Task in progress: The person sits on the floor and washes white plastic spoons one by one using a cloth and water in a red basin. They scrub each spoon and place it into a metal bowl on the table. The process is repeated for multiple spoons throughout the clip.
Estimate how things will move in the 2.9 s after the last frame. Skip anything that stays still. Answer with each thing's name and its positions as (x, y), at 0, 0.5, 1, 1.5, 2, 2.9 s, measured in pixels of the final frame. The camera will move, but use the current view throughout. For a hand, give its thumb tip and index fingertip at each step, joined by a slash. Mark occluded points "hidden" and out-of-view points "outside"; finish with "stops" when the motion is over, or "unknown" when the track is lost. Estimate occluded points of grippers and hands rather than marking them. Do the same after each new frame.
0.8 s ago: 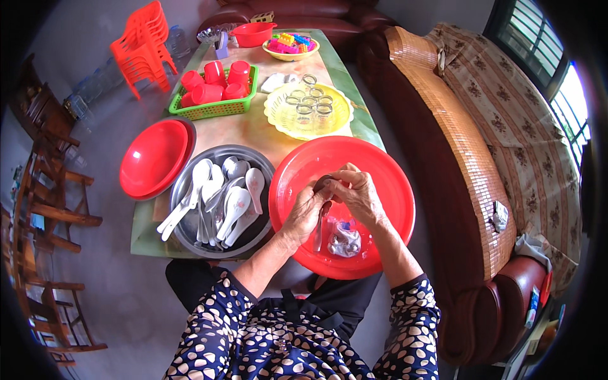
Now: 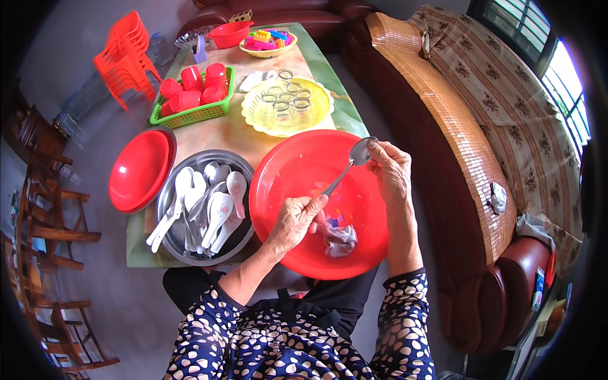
metal spoon: (342, 175) (340, 180) (306, 180) (199, 195) hidden hidden
left hand: (325, 197)/(323, 221) (328, 204)/(322, 199) (305, 203)/(296, 207) (202, 208)/(196, 212) (200, 205)/(191, 213) (273, 130)/(277, 133)
right hand: (372, 144)/(368, 149) (363, 150)/(359, 156) (351, 152)/(344, 151) (349, 161)/(345, 166) (335, 182)/(333, 179) (347, 192)/(343, 187)

